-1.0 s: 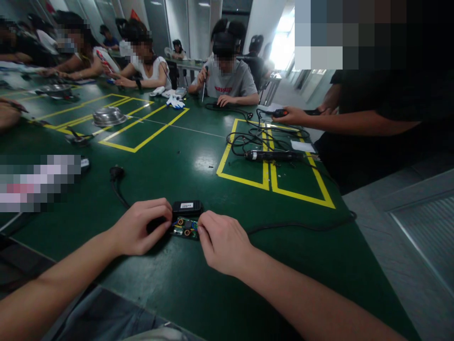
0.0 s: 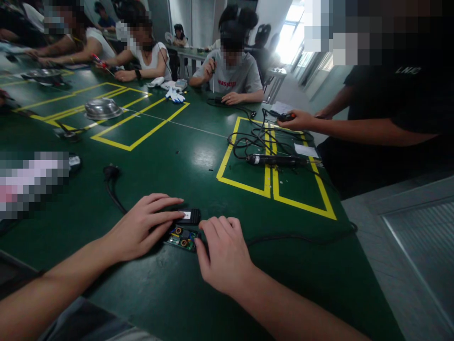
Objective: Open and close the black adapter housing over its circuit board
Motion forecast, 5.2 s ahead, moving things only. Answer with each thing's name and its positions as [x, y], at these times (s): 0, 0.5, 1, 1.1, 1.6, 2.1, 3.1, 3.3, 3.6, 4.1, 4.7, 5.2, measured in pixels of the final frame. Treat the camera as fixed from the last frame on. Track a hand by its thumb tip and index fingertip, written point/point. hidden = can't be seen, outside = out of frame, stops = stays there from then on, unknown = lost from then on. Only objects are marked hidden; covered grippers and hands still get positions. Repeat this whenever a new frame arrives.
black adapter cover with white label: [186, 216] [180, 226] [183, 242] [184, 240] [183, 239] [180, 216] [181, 213] [182, 213] [180, 213] [184, 236] [185, 238] [184, 242]
left hand: [166, 219]/[185, 215] [164, 233]/[176, 224] [165, 247]/[185, 240] [166, 246]/[185, 240] [165, 244]/[183, 239] [164, 221]/[176, 219] [159, 231]/[165, 235] [163, 215]/[178, 207] [171, 217]/[174, 206] [167, 242]/[176, 231] [169, 243]/[180, 232] [168, 248]/[178, 237]
right hand: [198, 239]/[197, 235] [208, 254]/[202, 231] [194, 254]/[195, 241] [193, 253]/[195, 241] [195, 251]/[196, 235] [202, 245]/[199, 250] [205, 238]/[203, 247] [204, 237]/[201, 243] [204, 238]/[200, 240] [199, 248]/[197, 225] [197, 247]/[195, 239] [197, 252]/[195, 241]

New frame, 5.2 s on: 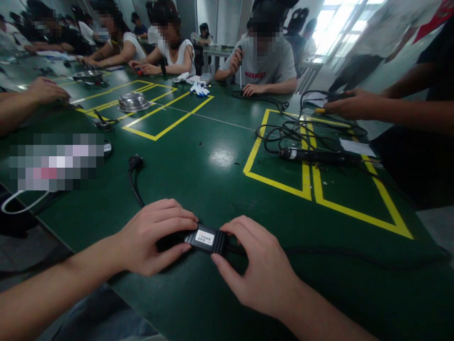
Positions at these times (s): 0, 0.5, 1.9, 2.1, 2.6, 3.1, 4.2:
black adapter cover with white label: [206, 239] [205, 240] [206, 238] [205, 240] [205, 235] [205, 215] [202, 205]
left hand: [189, 243]/[201, 232] [187, 244]/[199, 232] [189, 242]/[201, 230] [189, 243]/[201, 232] [184, 240]/[201, 227] [185, 224]/[192, 221] [194, 212]/[198, 201]
right hand: [220, 252]/[218, 239] [218, 255]/[218, 241] [219, 250]/[219, 243] [219, 253]/[219, 245] [224, 253]/[224, 235] [228, 249]/[223, 252] [231, 242]/[224, 233]

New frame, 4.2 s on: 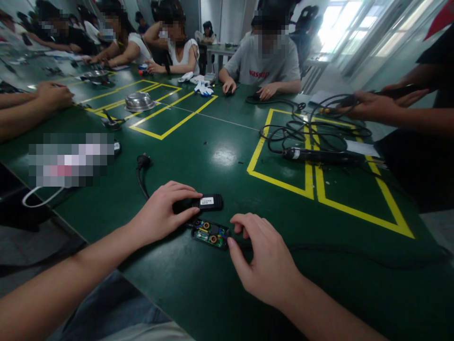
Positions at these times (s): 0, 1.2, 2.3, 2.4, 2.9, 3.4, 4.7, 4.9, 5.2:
black adapter cover with white label: [207, 202] [208, 209] [211, 209] [211, 209] [204, 201] [211, 235] stops
left hand: [200, 208]/[203, 198] [193, 215]/[196, 201] [190, 226]/[191, 232] [190, 226]/[191, 232] [198, 207]/[200, 199] [200, 241]/[210, 234] [200, 233]/[209, 226] stops
right hand: [235, 238]/[228, 229] [229, 244]/[228, 229] [231, 238]/[226, 243] [231, 238]/[227, 245] [233, 237]/[228, 231] [223, 247]/[223, 234] [218, 242]/[220, 230] [218, 244]/[219, 230] [217, 245]/[218, 230]

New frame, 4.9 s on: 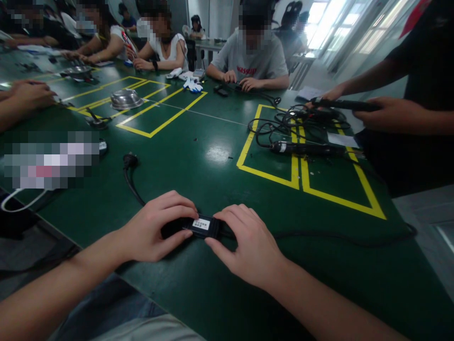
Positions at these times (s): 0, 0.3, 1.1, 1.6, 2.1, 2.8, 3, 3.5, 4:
black adapter cover with white label: [202, 225] [202, 227] [202, 205] [204, 204] [204, 204] [199, 205] [202, 225] [202, 227] [197, 196]
left hand: [190, 230]/[200, 221] [189, 230]/[200, 222] [190, 207]/[191, 205] [182, 222]/[187, 226] [180, 218]/[181, 224] [186, 210]/[192, 200] [189, 227]/[199, 215] [191, 230]/[201, 220] [187, 203]/[189, 192]
right hand: [210, 238]/[211, 224] [209, 239]/[210, 224] [221, 234]/[220, 231] [219, 233]/[218, 233] [224, 229]/[222, 234] [224, 234]/[220, 208] [216, 240]/[213, 220] [214, 237]/[214, 226] [222, 232]/[219, 225]

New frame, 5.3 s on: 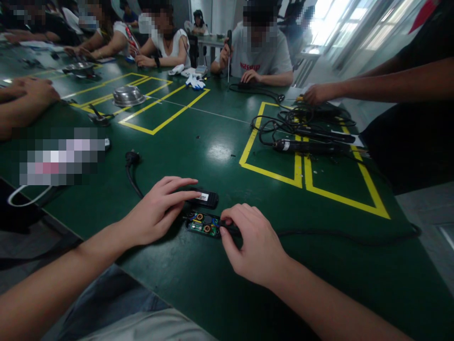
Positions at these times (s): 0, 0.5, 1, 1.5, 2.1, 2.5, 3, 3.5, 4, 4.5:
black adapter cover with white label: [202, 198] [205, 204] [205, 225] [203, 224] [203, 224] [204, 224] [204, 199] stops
left hand: [180, 203]/[201, 198] [186, 208]/[199, 201] [191, 229]/[203, 217] [191, 228]/[202, 219] [192, 227]/[203, 217] [194, 228]/[204, 217] [190, 202]/[194, 200] [185, 218]/[188, 222] [186, 216]/[190, 223] [191, 204]/[206, 197]
right hand: [225, 228]/[221, 228] [229, 232]/[223, 206] [216, 235]/[213, 221] [213, 236]/[212, 222] [212, 236]/[212, 221] [212, 234]/[213, 221] [222, 229]/[220, 229] [221, 228]/[220, 230] [225, 225]/[223, 233] [224, 226]/[220, 231]

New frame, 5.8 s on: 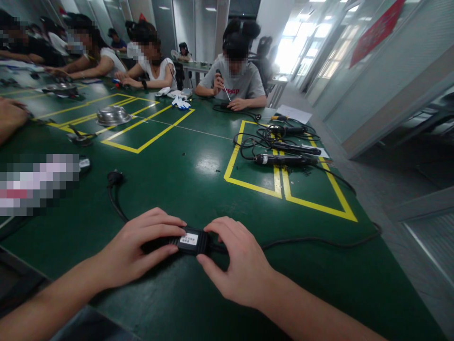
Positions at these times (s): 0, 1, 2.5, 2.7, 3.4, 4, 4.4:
black adapter cover with white label: [189, 241] [190, 243] [190, 213] [190, 212] [189, 244] stops
left hand: [173, 244]/[186, 236] [178, 248]/[191, 237] [175, 232]/[186, 220] [173, 228]/[189, 216] [170, 249]/[189, 237] [176, 249]/[190, 243] [177, 249]/[190, 237]

